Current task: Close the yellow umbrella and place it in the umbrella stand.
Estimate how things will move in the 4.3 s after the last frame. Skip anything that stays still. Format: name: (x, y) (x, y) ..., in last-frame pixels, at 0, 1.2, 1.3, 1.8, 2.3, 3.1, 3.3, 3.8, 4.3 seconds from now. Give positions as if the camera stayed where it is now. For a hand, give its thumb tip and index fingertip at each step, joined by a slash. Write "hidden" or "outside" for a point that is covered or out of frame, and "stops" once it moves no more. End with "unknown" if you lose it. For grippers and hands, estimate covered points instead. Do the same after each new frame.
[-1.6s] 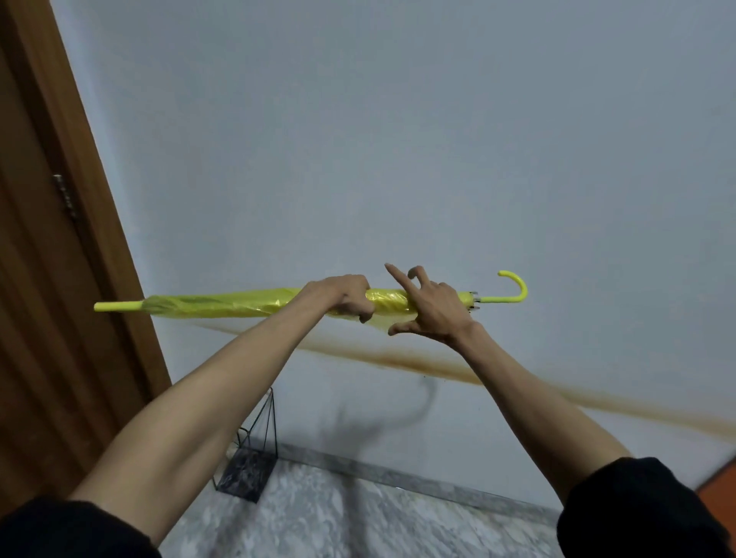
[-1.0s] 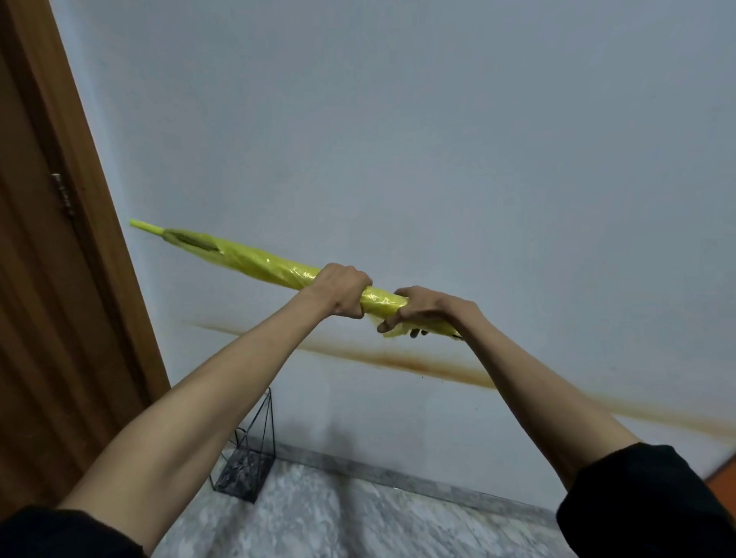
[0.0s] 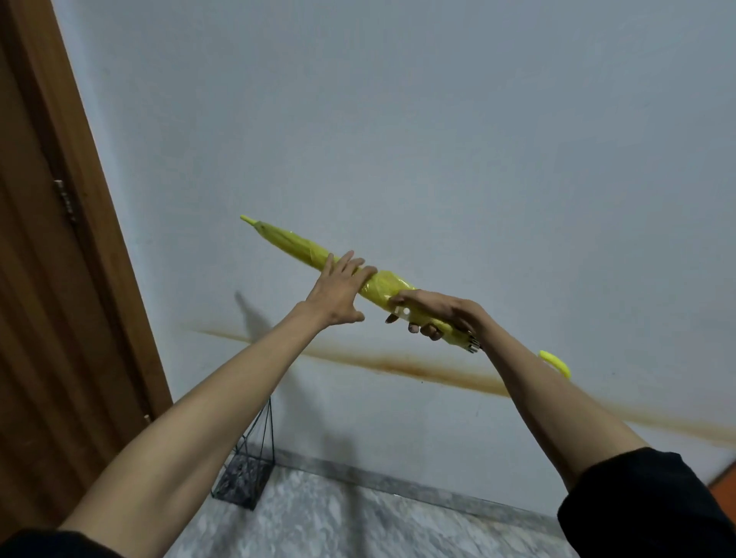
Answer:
yellow umbrella: (377, 285) (375, 320) (380, 322) (360, 298) (357, 281) (369, 291) (365, 299) (354, 302) (347, 301)
left hand: (363, 318)/(371, 270) (404, 316)/(402, 313) (399, 300)/(401, 305) (370, 254)/(376, 258) (364, 245)/(369, 249) (371, 305)/(383, 279) (366, 309)/(376, 291) (374, 321)/(373, 297) (383, 323)/(376, 310)
right hand: (392, 299)/(391, 324) (403, 346)/(411, 342) (407, 347)/(414, 341) (416, 322)/(416, 313) (398, 317)/(411, 310) (407, 309)/(409, 317) (404, 312)/(400, 320) (383, 310)/(391, 312) (381, 290)/(390, 317)

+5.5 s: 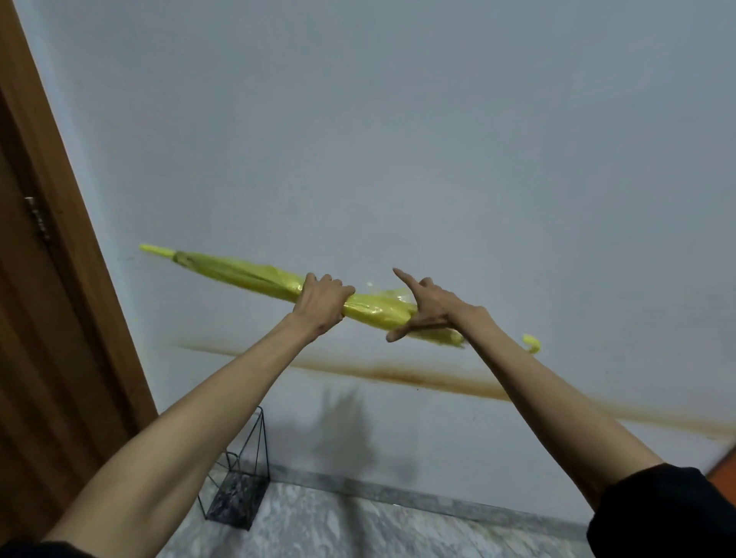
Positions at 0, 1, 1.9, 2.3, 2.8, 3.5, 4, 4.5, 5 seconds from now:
yellow umbrella: (339, 301) (324, 294) (315, 288) (347, 281) (356, 288) (392, 279) (384, 258) (379, 245) (376, 234)
left hand: (336, 307)/(343, 300) (356, 304)/(359, 287) (353, 299)/(361, 276) (383, 307)/(374, 274) (408, 273)/(403, 269) (407, 265)/(410, 275) (387, 293)/(385, 302) (409, 261)/(400, 268) (409, 251)/(381, 261)
right hand: (388, 339)/(397, 271) (407, 315)/(398, 280) (377, 324)/(396, 299) (397, 305)/(406, 289) (409, 301)/(429, 240) (430, 297)/(430, 291) (427, 279)/(430, 273) (417, 270)/(423, 265) (401, 285)/(413, 290)

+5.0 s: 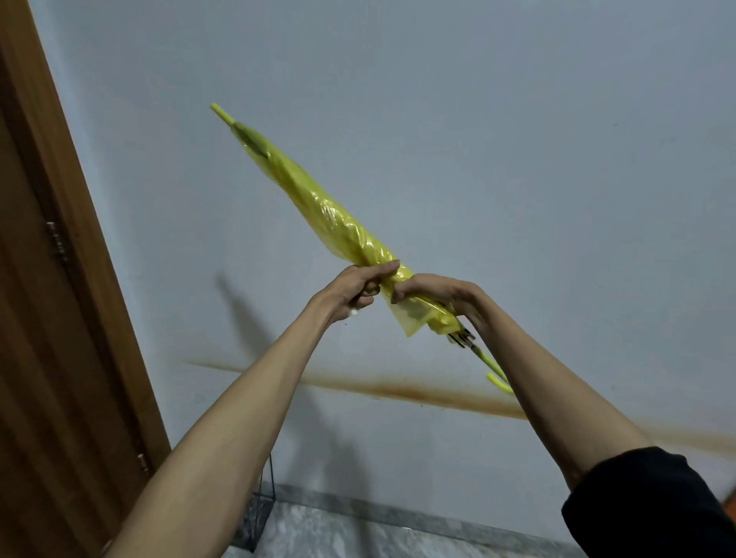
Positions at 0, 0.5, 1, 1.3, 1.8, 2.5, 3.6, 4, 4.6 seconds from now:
yellow umbrella: (367, 252) (363, 262) (357, 244) (356, 254) (369, 254) (402, 245) (337, 243) (340, 245) (352, 221)
left hand: (399, 268)/(372, 278) (391, 260)/(371, 275) (389, 257)/(376, 270) (382, 261)/(371, 274) (397, 246)/(375, 261) (407, 240)/(394, 255) (341, 237)/(333, 250) (337, 237)/(335, 245) (322, 226)/(329, 235)
right hand: (393, 300)/(405, 305) (406, 295)/(404, 257) (383, 288)/(396, 288) (372, 281)/(385, 299) (414, 281)/(410, 248) (411, 260)/(421, 278) (364, 255)/(348, 237) (357, 269)/(366, 237) (367, 245)/(369, 234)

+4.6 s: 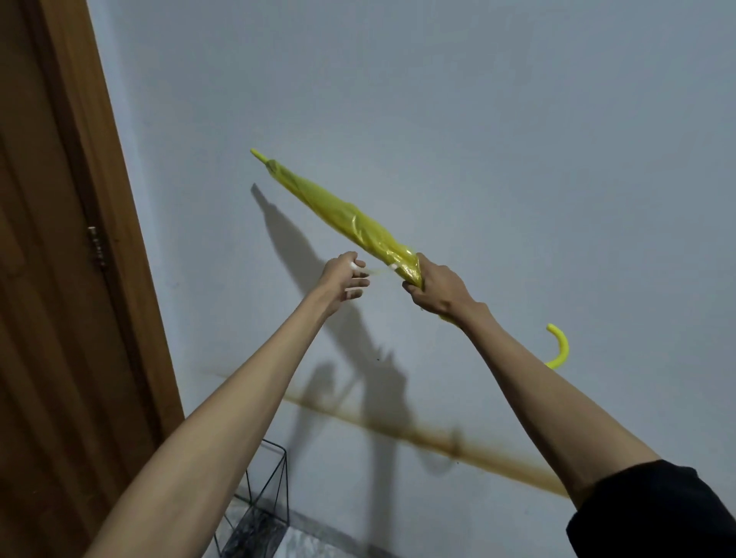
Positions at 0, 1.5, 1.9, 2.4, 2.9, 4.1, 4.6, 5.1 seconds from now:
yellow umbrella: (393, 253) (384, 277) (394, 283) (419, 273) (425, 262) (404, 315) (372, 333) (336, 354)
left hand: (357, 258)/(363, 269) (405, 238)/(412, 267) (417, 266)/(401, 286) (419, 287)/(419, 293) (424, 280)/(421, 281) (398, 336)/(400, 271) (399, 340)/(374, 337) (364, 341)/(353, 343)
right hand: (409, 283)/(412, 269) (406, 315)/(396, 256) (423, 300)/(397, 263) (435, 297)/(445, 295) (433, 293)/(441, 298) (427, 335)/(417, 314) (424, 309)/(410, 292) (403, 232)/(410, 223)

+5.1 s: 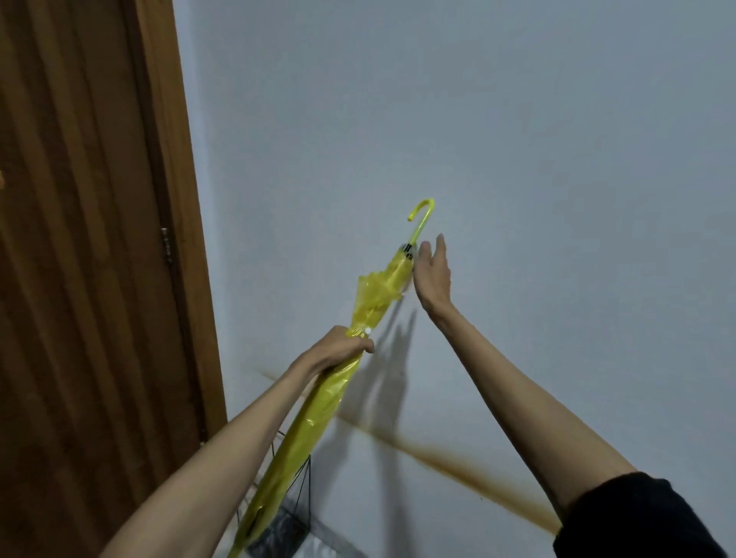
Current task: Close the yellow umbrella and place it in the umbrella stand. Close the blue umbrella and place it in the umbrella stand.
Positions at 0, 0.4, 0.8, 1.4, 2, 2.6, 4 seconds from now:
yellow umbrella: (345, 359) (325, 362) (274, 342) (252, 381) (261, 429) (253, 435) hidden
left hand: (373, 349)/(363, 350) (349, 353)/(338, 348) (297, 321)/(285, 329) (270, 387)/(250, 389) (269, 433)/(269, 434) (256, 445)/(255, 439) unknown
right hand: (417, 244)/(429, 236) (327, 281)/(333, 275) (268, 269)/(271, 277) (250, 332)/(248, 338) (260, 401)/(259, 402) (259, 399)/(267, 389) outside

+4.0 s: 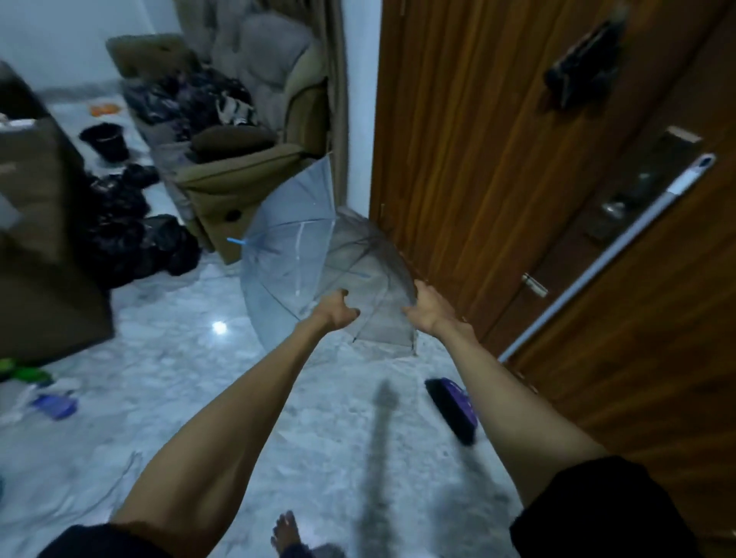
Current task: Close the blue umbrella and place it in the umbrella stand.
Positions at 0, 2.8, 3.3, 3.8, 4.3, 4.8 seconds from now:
translucent blue umbrella: (287, 253) (287, 253) (254, 259) (244, 258) (233, 242) (223, 254)
translucent gray umbrella with black handle: (370, 280) (370, 280) (370, 280) (370, 280) (370, 280) (333, 255)
left hand: (359, 311)/(343, 293) (282, 293)/(272, 293) (295, 269)/(285, 269) (277, 266)/(279, 268) (255, 257)/(257, 260) (250, 267)/(252, 270)
right hand: (400, 303)/(414, 281) (294, 296)/(302, 279) (301, 289)/(308, 274) (295, 281)/(291, 271) (273, 290)/(278, 284) (305, 283)/(305, 279)

